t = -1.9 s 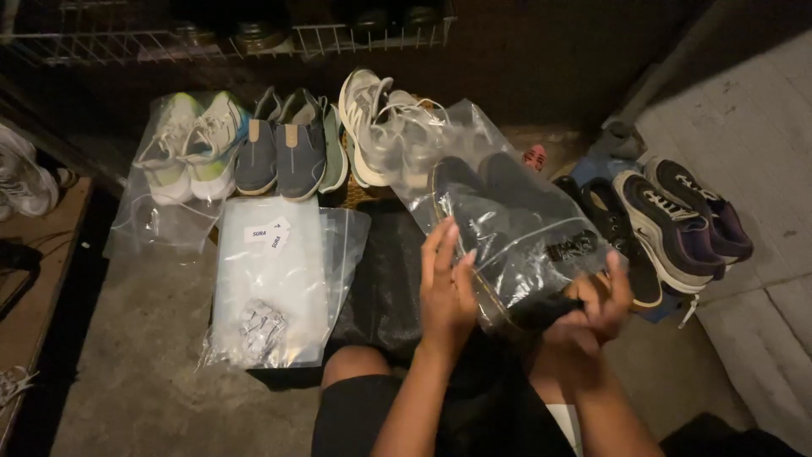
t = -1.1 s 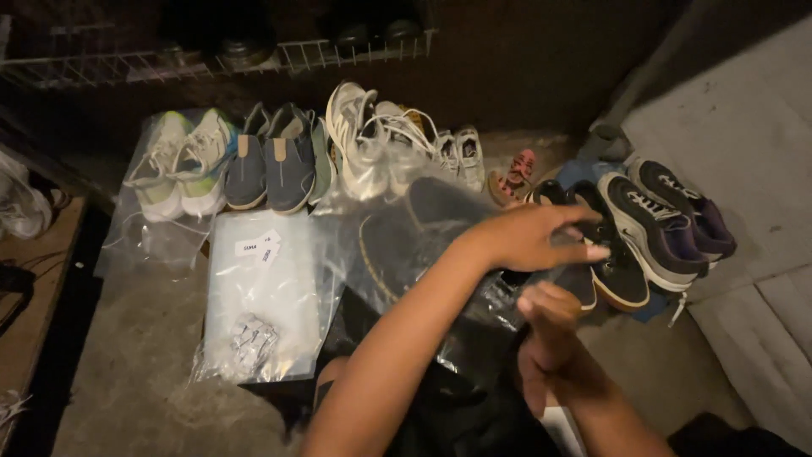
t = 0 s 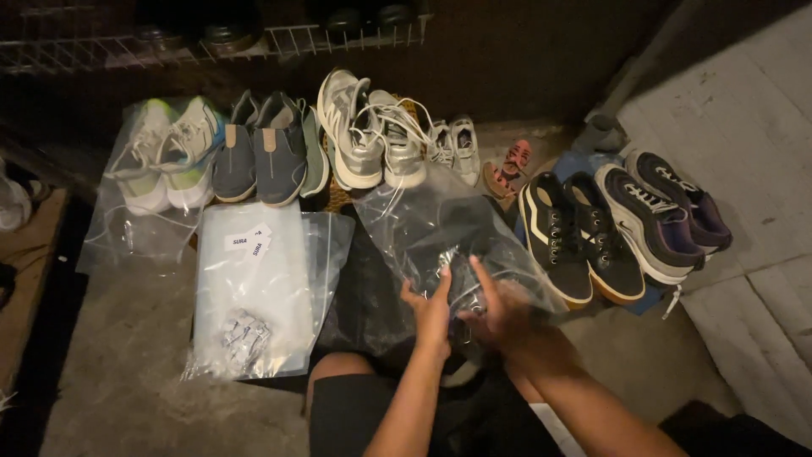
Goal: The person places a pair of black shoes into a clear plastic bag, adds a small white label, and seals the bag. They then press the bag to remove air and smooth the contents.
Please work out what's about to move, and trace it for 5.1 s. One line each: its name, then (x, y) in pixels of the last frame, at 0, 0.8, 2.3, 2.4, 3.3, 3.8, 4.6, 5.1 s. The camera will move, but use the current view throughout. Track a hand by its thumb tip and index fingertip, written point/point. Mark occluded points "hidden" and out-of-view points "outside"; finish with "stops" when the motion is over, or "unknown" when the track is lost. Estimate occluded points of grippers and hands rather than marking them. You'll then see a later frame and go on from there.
clear plastic zip bag: (450, 248) (451, 252) (484, 179) (497, 191) (454, 288) (458, 274) (479, 174) (479, 156)
pair of black shoes: (454, 254) (459, 256) (482, 179) (484, 184) (458, 275) (458, 265) (474, 193) (466, 176)
left hand: (454, 262)/(408, 279) (426, 287)/(424, 310) (398, 149)/(412, 168) (403, 154)/(415, 176) (421, 293)/(438, 333) (431, 290)/(432, 329) (406, 129)/(414, 152) (393, 129)/(384, 136)
right hand: (461, 316)/(477, 256) (522, 248)/(539, 239) (566, 135)/(574, 106) (580, 145)/(596, 107) (491, 266)/(528, 244) (483, 264)/(531, 252) (557, 123)/(552, 140) (596, 119)/(611, 97)

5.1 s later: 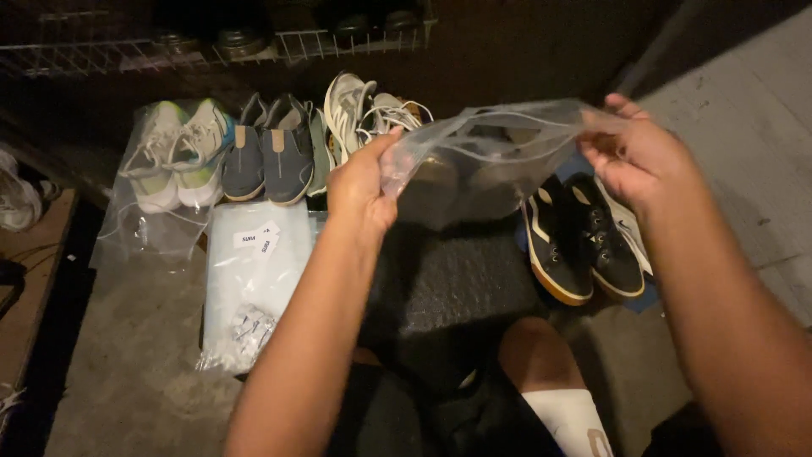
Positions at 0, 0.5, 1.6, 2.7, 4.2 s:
clear plastic zip bag: (485, 159) (494, 179) (490, 222) (505, 217) (515, 178)
pair of black shoes: (472, 178) (472, 198) (480, 242) (473, 245) (515, 199)
left hand: (402, 133)/(393, 140) (399, 160)/(406, 160) (441, 187)/(442, 182) (436, 189)/(434, 186) (439, 126)/(434, 150)
right hand: (597, 123)/(611, 102) (601, 140)/(616, 110) (457, 218)/(466, 134) (468, 190)/(460, 179) (578, 113)/(577, 124)

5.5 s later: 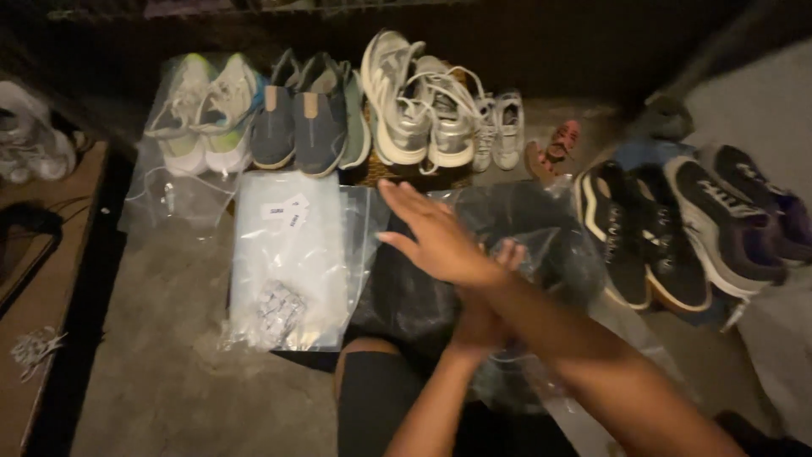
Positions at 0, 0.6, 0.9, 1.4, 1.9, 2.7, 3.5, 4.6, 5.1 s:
clear plastic zip bag: (539, 273) (521, 256) (519, 257) (520, 257) (520, 259) (563, 294) stops
pair of black shoes: (533, 254) (508, 234) (509, 235) (509, 235) (510, 235) (538, 252) stops
small white label: (274, 211) (274, 211) (274, 211) (287, 215) (301, 220) (472, 223) (536, 267) (523, 259) (514, 263)
left hand: (527, 292)/(516, 274) (534, 279)/(528, 256) (533, 278)/(526, 258) (530, 277)/(524, 260) (531, 275)/(525, 262) (479, 254)/(488, 265) (518, 265)/(515, 264) (509, 259)/(500, 273) (496, 253)/(503, 284)
right hand: (381, 239)/(378, 186) (290, 235)/(283, 215) (295, 239)/(301, 230) (303, 233)/(304, 218) (301, 243)/(309, 227) (483, 216)/(480, 225) (525, 258)/(523, 250) (538, 245)/(524, 261) (528, 252)/(518, 257)

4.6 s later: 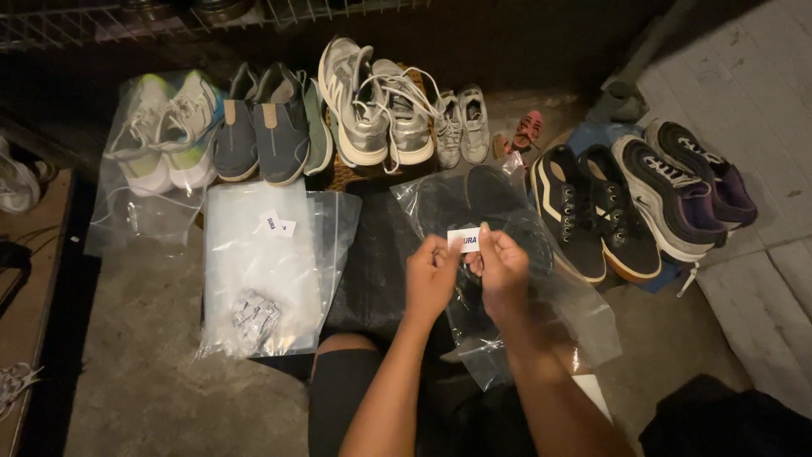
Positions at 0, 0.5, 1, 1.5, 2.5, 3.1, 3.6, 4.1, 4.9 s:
clear plastic zip bag: (507, 269) (507, 269) (495, 267) (496, 263) (490, 257) (494, 258) (493, 262) (488, 259) (489, 256)
small white label: (464, 240) (457, 245) (542, 235) (618, 248) (607, 251) (548, 306) (571, 320) (545, 305) (486, 218)
left hand: (460, 243)/(453, 258) (446, 238)/(457, 268) (518, 300)/(487, 307) (546, 375)/(531, 337) (546, 309)/(546, 303) (543, 286)/(540, 284) (523, 273)/(512, 268) (520, 271)/(514, 259) (571, 333)/(566, 324)
right hand: (486, 227)/(475, 244) (477, 235)/(470, 241) (553, 239)/(550, 244) (622, 257)/(602, 260) (614, 258)/(596, 268) (570, 305)/(556, 324) (590, 324)/(572, 334) (567, 304)/(551, 319) (492, 228)/(494, 228)

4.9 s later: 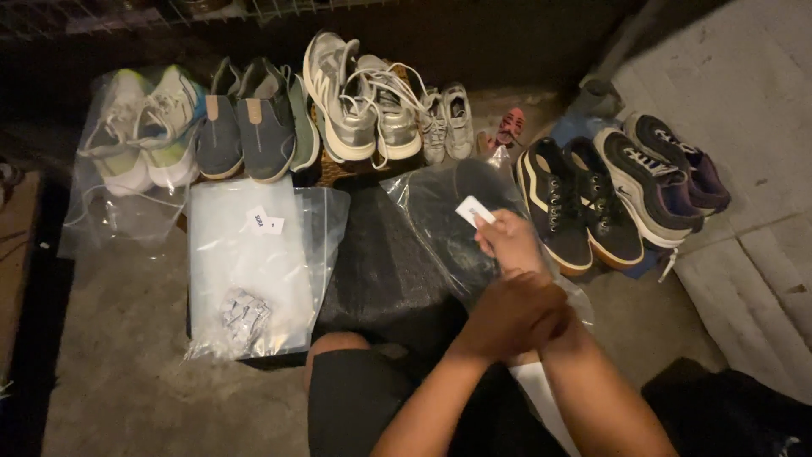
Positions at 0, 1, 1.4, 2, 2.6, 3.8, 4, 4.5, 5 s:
small white label: (475, 212) (470, 211) (458, 215) (455, 198) (437, 194) stops
left hand: (561, 320)/(556, 311) (433, 222)/(448, 205) (456, 230)/(438, 210) (450, 236)/(436, 217) (448, 237)/(431, 218) (482, 284)/(477, 320) (491, 292)/(493, 311) (450, 278)/(431, 304) (453, 299)/(421, 296)
right hand: (480, 222)/(482, 223) (477, 202)/(476, 202) (467, 204)/(479, 215) (465, 195)/(478, 192) (481, 226)/(478, 207) (522, 266)/(573, 222) (549, 252)/(584, 229) (571, 225)/(587, 232) (552, 246)/(579, 254)

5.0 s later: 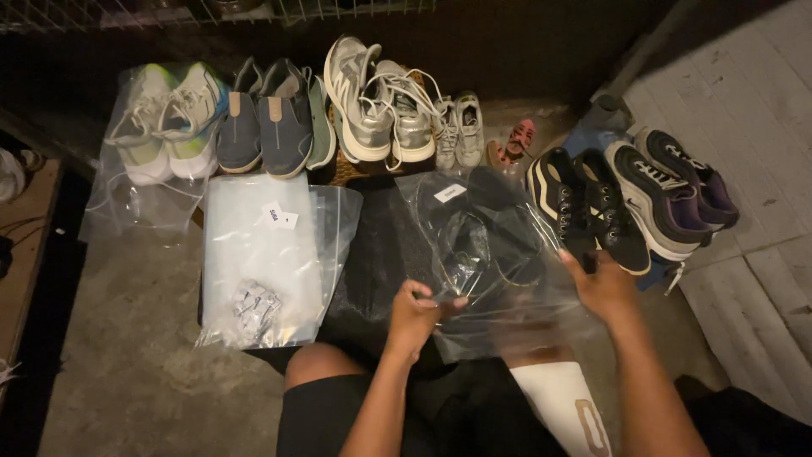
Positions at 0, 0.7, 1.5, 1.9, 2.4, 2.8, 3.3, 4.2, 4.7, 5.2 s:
clear plastic zip bag: (492, 260) (498, 256) (504, 250) (544, 233) (557, 214) (516, 194) (519, 205) (538, 252) stops
pair of black shoes: (486, 232) (485, 234) (491, 234) (524, 241) (535, 229) (490, 221) (482, 239) (501, 273) (503, 271) (509, 268)
left hand: (461, 299)/(429, 295) (473, 295)/(443, 286) (462, 291)/(477, 274) (510, 223)/(509, 220) (479, 165)/(474, 155) (407, 178)/(400, 177) (409, 197)/(406, 194) (455, 229)/(451, 223) (453, 212)/(448, 204) (457, 219)/(455, 217)
right hand: (561, 252)/(587, 261) (518, 320)/(495, 308) (501, 284)/(492, 288) (562, 227)/(540, 214) (515, 150)/(508, 150) (425, 201)/(421, 161) (439, 195)/(430, 189) (477, 208)/(468, 203) (470, 204)/(466, 201) (470, 231)/(475, 217)

